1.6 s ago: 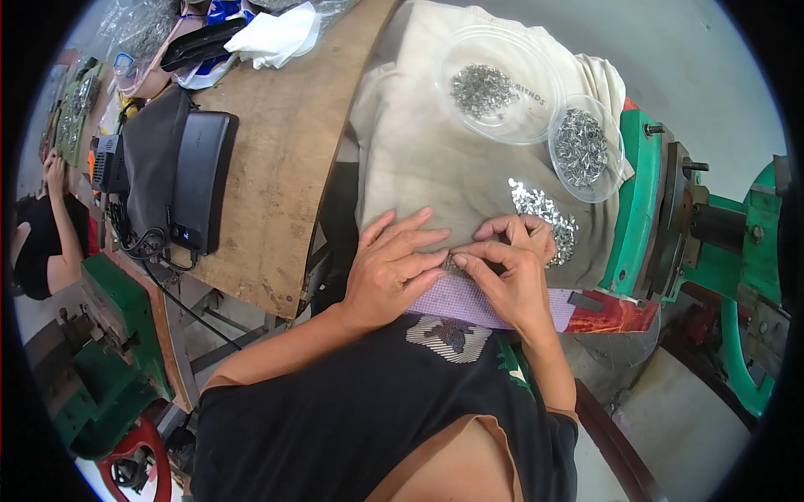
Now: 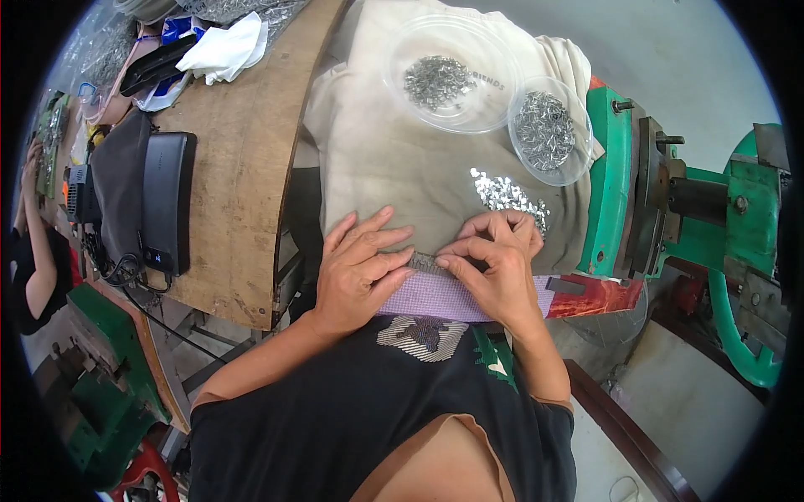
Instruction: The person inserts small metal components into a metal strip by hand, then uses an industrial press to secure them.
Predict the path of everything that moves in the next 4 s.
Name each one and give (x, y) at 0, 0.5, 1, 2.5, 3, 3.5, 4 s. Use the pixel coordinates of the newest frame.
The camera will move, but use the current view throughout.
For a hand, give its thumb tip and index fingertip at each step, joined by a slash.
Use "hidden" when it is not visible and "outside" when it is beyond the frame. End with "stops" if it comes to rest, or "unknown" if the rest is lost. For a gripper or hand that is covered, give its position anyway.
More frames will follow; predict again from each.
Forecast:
right hand: (441, 267)/(449, 254) (447, 268)/(458, 257) (444, 265)/(453, 253) (463, 273)/(469, 260) (467, 274)/(474, 260) (471, 275)/(481, 261) (476, 275)/(484, 263)

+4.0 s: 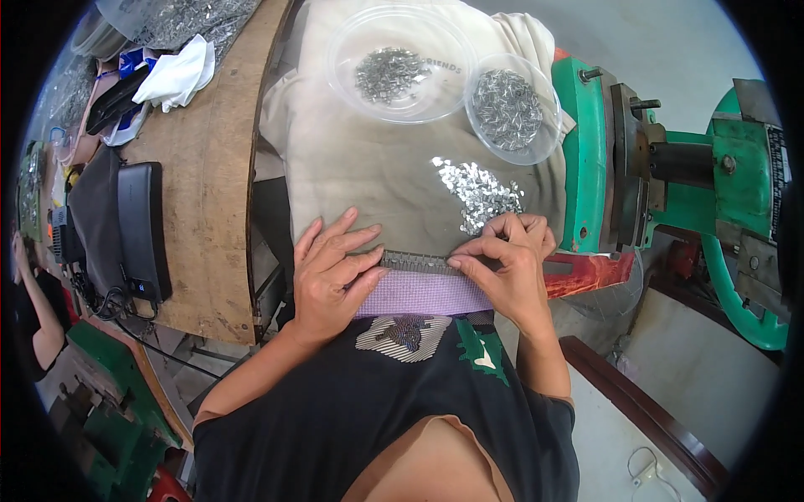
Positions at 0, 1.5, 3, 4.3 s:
right hand: (455, 266)/(462, 253) (488, 194)/(494, 183) (434, 257)/(438, 244) (452, 269)/(457, 255)

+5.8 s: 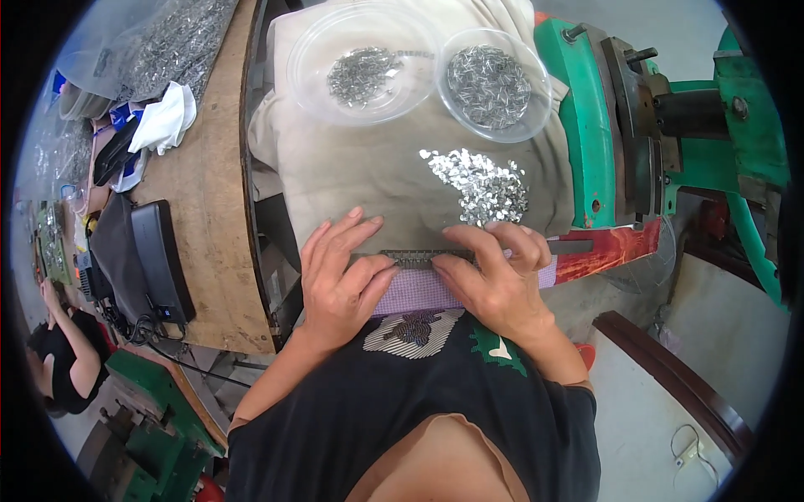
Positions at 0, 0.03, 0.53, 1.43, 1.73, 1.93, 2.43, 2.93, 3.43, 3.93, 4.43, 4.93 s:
perforated dark metal strip: (415, 259) (414, 259) (413, 260) (388, 260) (389, 261) (390, 261) (398, 260) (421, 260) stops
left hand: (388, 273)/(380, 266) (387, 274)/(380, 266) (387, 270)/(383, 262) (384, 278)/(364, 258) (385, 279)/(365, 259) (385, 279)/(365, 260) (382, 276)/(366, 265) (374, 276)/(364, 255) (371, 276)/(364, 256) (373, 276)/(367, 256) (374, 277)/(367, 260) (378, 278)/(372, 261)
right hand: (449, 275)/(446, 268) (448, 274)/(445, 268) (444, 272)/(451, 262) (405, 259)/(406, 244) (406, 259)/(406, 248) (406, 258)/(408, 248) (418, 255)/(415, 243) (549, 264)/(557, 255) (452, 287)/(442, 275) (475, 273)/(474, 259) (567, 257)/(583, 240) (565, 268)/(575, 251)

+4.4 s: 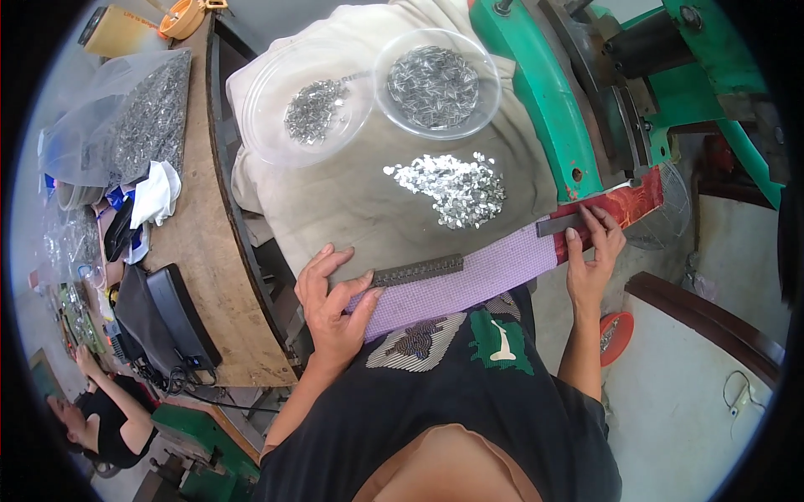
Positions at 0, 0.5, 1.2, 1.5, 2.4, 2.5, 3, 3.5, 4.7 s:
perforated dark metal strip: (418, 270) (419, 271) (420, 271) (420, 267) (410, 264) (412, 263) (418, 270) (528, 227) (650, 202)
plain flat metal bar: (562, 225) (565, 230) (564, 235) (527, 249) (413, 273) (415, 273) (419, 278) (532, 218) (653, 204)
left hand: (377, 295)/(366, 281) (380, 295)/(370, 281) (380, 295)/(371, 282) (380, 293)/(370, 279) (375, 287)/(363, 287) (375, 288)/(363, 288) (378, 303)/(373, 285) (432, 227)/(453, 203) (633, 151)/(630, 143)
right hand: (568, 232)/(581, 212) (569, 245)/(575, 224) (566, 251)/(575, 230) (533, 264)/(542, 240) (445, 284)/(441, 258) (452, 277)/(452, 249) (458, 282)/(462, 264) (557, 235)/(578, 213) (638, 219)/(653, 214)

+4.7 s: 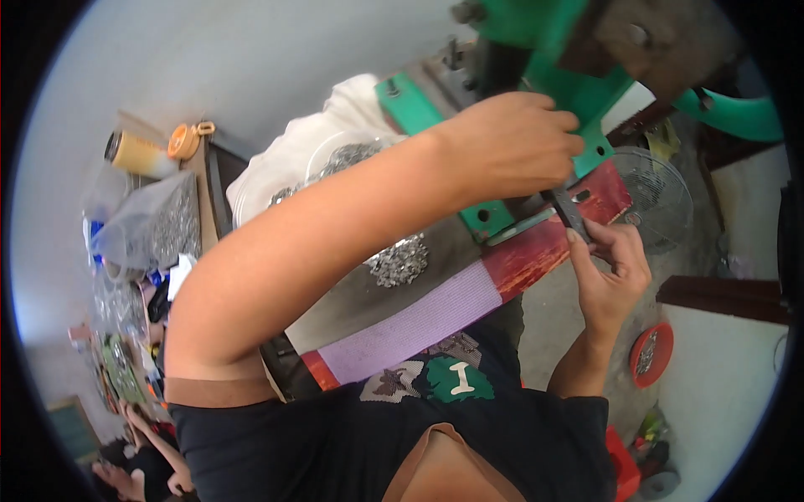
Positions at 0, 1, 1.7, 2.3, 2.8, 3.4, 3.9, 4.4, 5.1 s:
perforated dark metal strip: (567, 213) (530, 154) (523, 148) (523, 156) (508, 125) (508, 123) (505, 124) (505, 126) (525, 159)
plain flat metal bar: (572, 213) (533, 150) (526, 146) (526, 153) (510, 122) (509, 120) (507, 121) (506, 123) (527, 157)
left hand: (537, 169)/(532, 163) (503, 203)/(532, 168) (504, 212)/(481, 126) (513, 206)/(479, 128) (503, 159)/(463, 89) (506, 155)/(465, 87) (510, 155)/(466, 90) (509, 153)/(465, 86) (516, 211)/(480, 134)
right hand: (572, 234)/(587, 223) (553, 148)/(547, 134) (592, 134)/(597, 113) unknown

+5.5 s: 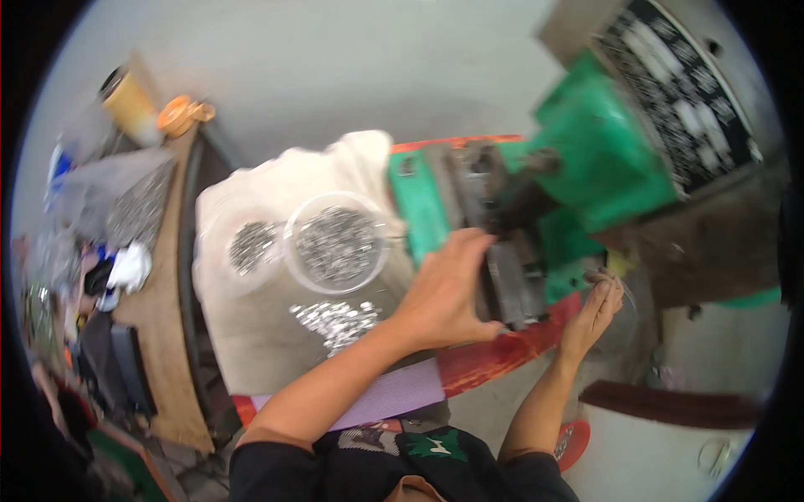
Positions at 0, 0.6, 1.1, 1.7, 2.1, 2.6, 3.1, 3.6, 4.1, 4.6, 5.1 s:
perforated dark metal strip: (520, 282) (518, 274) (526, 306) (325, 265) (227, 204) (360, 409) (353, 396) (337, 396) stops
plain flat metal bar: (524, 280) (520, 274) (528, 307) (316, 255) (261, 244) (449, 360) (412, 361) (412, 361) (412, 361) hidden hidden
left hand: (490, 325)/(487, 237) (505, 326)/(502, 239) (501, 331)/(503, 288) (292, 267)/(313, 239) (226, 228)/(236, 206) (355, 415)/(362, 416) (340, 404)/(336, 388) (332, 364)/(327, 352) (313, 381)/(304, 370) (325, 378)/(319, 370) (325, 389)/(318, 385)
right hand: (617, 287)/(611, 274) (565, 293)/(567, 286) (542, 353)/(538, 352) (363, 260)/(356, 243) (297, 231)/(298, 222) (487, 353)/(481, 357) (390, 380)/(386, 369) (374, 357)/(367, 348) (355, 366)/(353, 359) (359, 386)/(356, 380) (357, 380)/(348, 373)

